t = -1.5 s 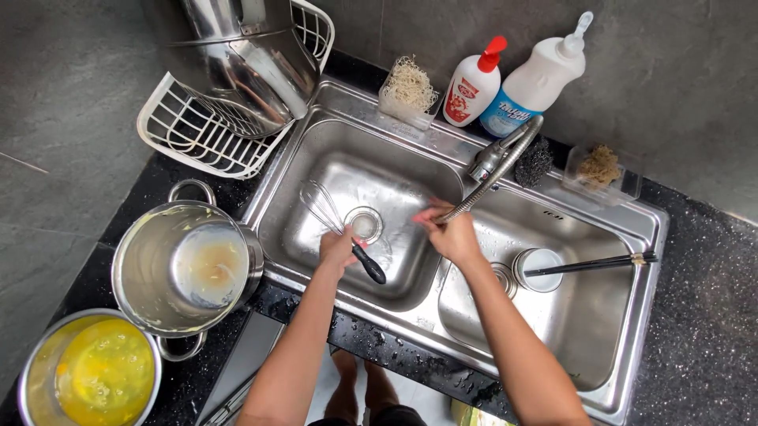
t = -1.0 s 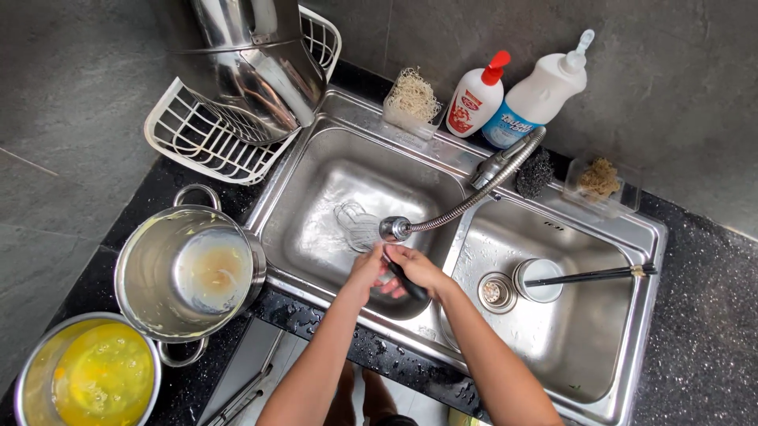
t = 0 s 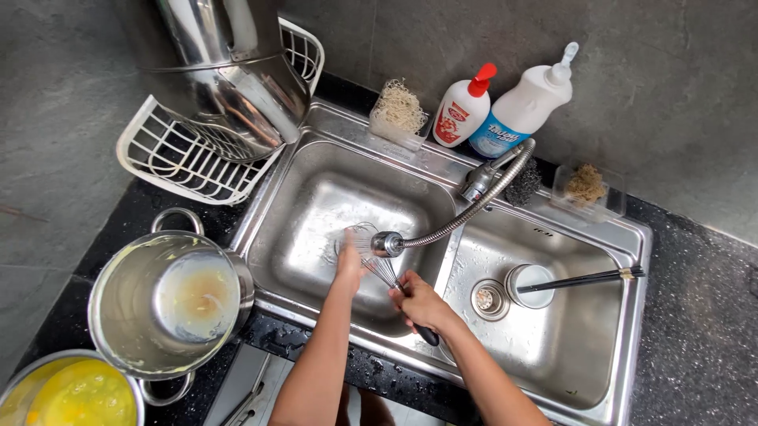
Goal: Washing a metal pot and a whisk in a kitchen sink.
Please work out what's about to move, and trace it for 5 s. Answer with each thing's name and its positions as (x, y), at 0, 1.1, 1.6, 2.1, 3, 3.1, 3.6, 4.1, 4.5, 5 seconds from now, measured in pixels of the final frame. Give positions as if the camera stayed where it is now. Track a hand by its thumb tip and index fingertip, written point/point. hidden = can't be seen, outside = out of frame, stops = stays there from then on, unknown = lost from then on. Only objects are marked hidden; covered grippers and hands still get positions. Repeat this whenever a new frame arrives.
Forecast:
wire whisk with black handle: (388, 279) (381, 276) (354, 237) (363, 230) (360, 213) (363, 224) (398, 309) (371, 261) (335, 264) hidden
left hand: (345, 230)/(360, 237) (340, 230)/(347, 228) (320, 241)/(340, 244) (346, 244)/(354, 249) (371, 256)/(380, 268) (380, 265)/(385, 273) (321, 223)/(315, 224) (346, 214)/(351, 220) (310, 209)/(290, 208) (180, 271)/(182, 258)
right hand: (389, 291)/(398, 291) (388, 288)/(398, 286) (356, 247)/(349, 252) (377, 237)/(357, 236) (370, 230)/(365, 223) (369, 242)/(364, 241) (380, 292)/(383, 292) (380, 276)/(392, 273) (329, 270)/(335, 273) unknown

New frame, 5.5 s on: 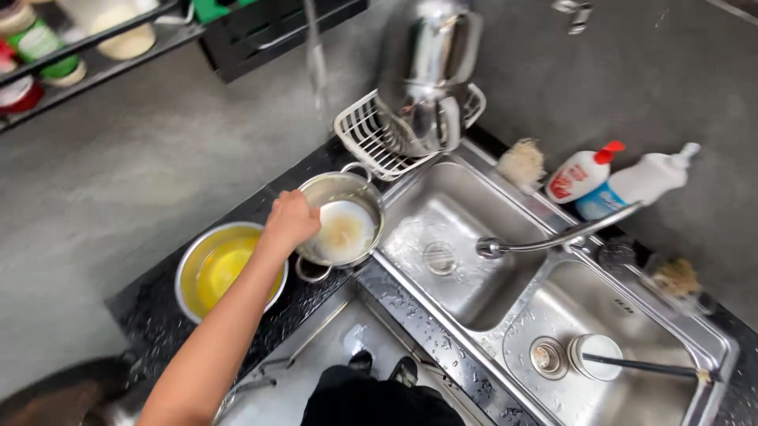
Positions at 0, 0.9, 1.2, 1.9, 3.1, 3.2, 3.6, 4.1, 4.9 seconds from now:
two-handled steel pot: (340, 220) (324, 180) (404, 198) (436, 225) (430, 217) (429, 218) (430, 212) (422, 228) (420, 234)
chrome flexible faucet spray head: (489, 247) (457, 225) (467, 219) (465, 213) (472, 257) (459, 247) (448, 244) (469, 263) (460, 240)
left hand: (316, 208)/(298, 198) (305, 212)/(296, 224) (383, 213)/(380, 219) (414, 215)/(416, 220) (425, 214)/(418, 227) (421, 214)/(415, 228) (416, 211)/(409, 227) (408, 220)/(406, 229) (410, 219)/(407, 228)
right hand: (656, 143)/(667, 131) (447, 228)/(461, 213) (459, 225)/(464, 211) (453, 219)/(458, 219) (462, 265)/(469, 266) (454, 255)/(461, 256) (446, 252)/(453, 251) (458, 268)/(462, 269) (451, 242)/(456, 244)

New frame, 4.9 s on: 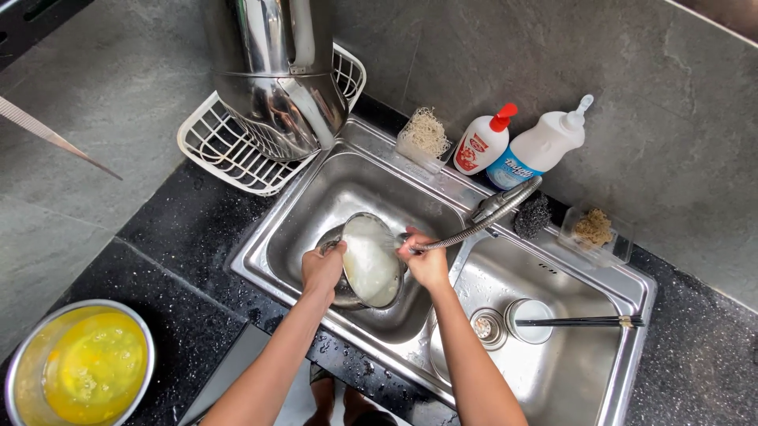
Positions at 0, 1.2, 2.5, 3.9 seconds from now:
two-handled steel pot: (359, 262) (369, 273) (360, 264) (376, 286)
chrome flexible faucet spray head: (406, 244) (398, 233) (397, 262) (397, 262)
cream loofah scrubber: (424, 134) (424, 134) (402, 123) (359, 282)
left hand: (344, 244)/(344, 254) (360, 241)/(352, 259) (323, 258)/(327, 263) (342, 269)/(343, 285)
right hand: (397, 250)/(402, 252) (389, 244)/(393, 247) (422, 136)/(438, 129) (370, 308)/(369, 303)

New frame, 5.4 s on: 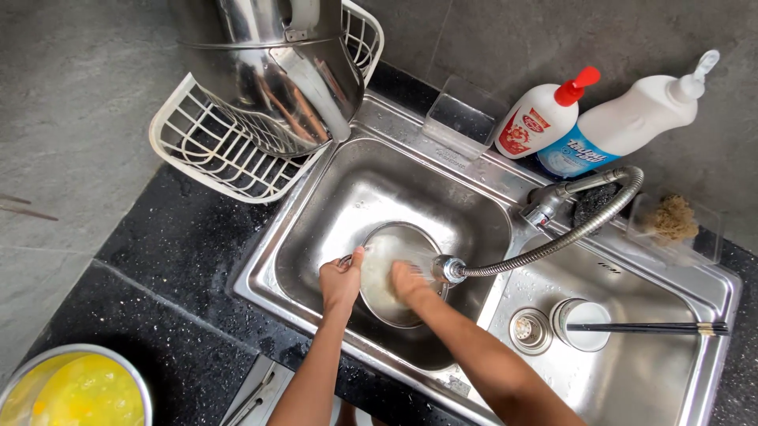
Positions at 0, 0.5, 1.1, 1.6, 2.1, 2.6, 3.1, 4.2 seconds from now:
two-handled steel pot: (399, 273) (396, 275) (385, 258) (368, 252) (345, 217) (375, 271) (393, 278) (402, 276)
left hand: (361, 249)/(356, 274) (356, 247)/(350, 274) (321, 229)/(330, 264) (370, 245)/(356, 253) (365, 262)/(345, 272) (334, 254)/(334, 267) (355, 257)/(358, 268) (364, 249)/(357, 273)
right hand: (389, 280)/(395, 271) (394, 286)/(400, 281) (366, 297)/(360, 295) (409, 251)/(415, 245) (410, 276)/(411, 276) (373, 275)/(379, 264) (375, 274)/(372, 261) (368, 280)/(369, 278)

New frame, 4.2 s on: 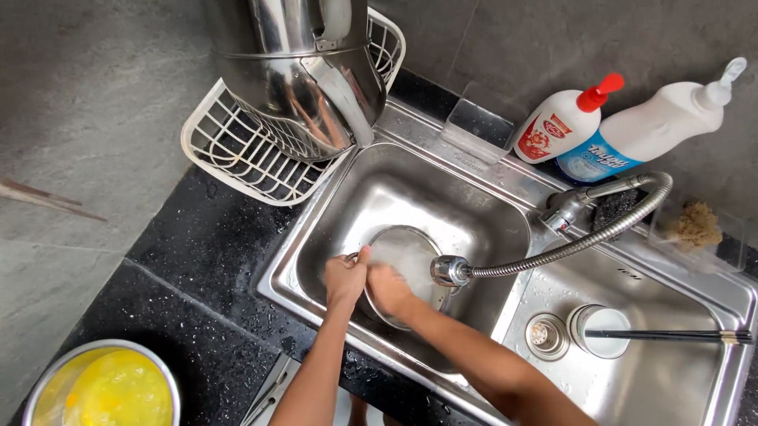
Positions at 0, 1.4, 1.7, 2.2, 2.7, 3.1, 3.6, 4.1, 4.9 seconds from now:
two-handled steel pot: (404, 276) (395, 281) (395, 274) (395, 277) (393, 272) (388, 258) (388, 251) (386, 249) (374, 253)
left hand: (368, 249)/(360, 272) (363, 250)/(352, 274) (361, 245)/(351, 270) (365, 244)/(353, 270) (360, 243)/(348, 270) (353, 230)/(343, 256) (352, 221)/(344, 244) (350, 221)/(341, 239) (324, 215)/(325, 257)
right hand: (370, 281)/(370, 279) (383, 294)/(382, 293) (369, 284)/(368, 287) (391, 290)/(392, 285) (392, 289)/(387, 288) (375, 290)/(374, 290) (373, 274)/(372, 273) (359, 277)/(353, 274) (358, 293)/(348, 285)

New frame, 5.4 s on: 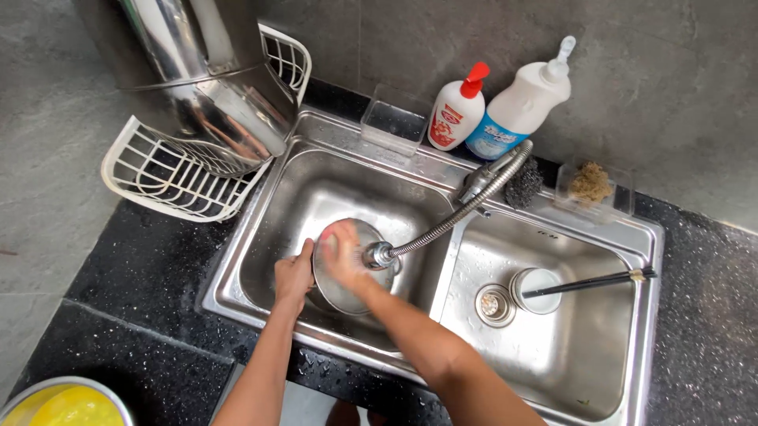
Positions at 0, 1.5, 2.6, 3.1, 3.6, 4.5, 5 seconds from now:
two-handled steel pot: (353, 266) (370, 289) (382, 301) stops
left hand: (309, 240)/(311, 269) (334, 271)/(333, 282) (344, 280)/(343, 291) (345, 282)/(343, 303) stops
right hand: (327, 243)/(327, 236) (351, 280)/(352, 274) (374, 308)/(369, 300) (368, 310)/(369, 304) (375, 319)/(369, 316) (364, 304)/(368, 296) (372, 306)/(374, 297)

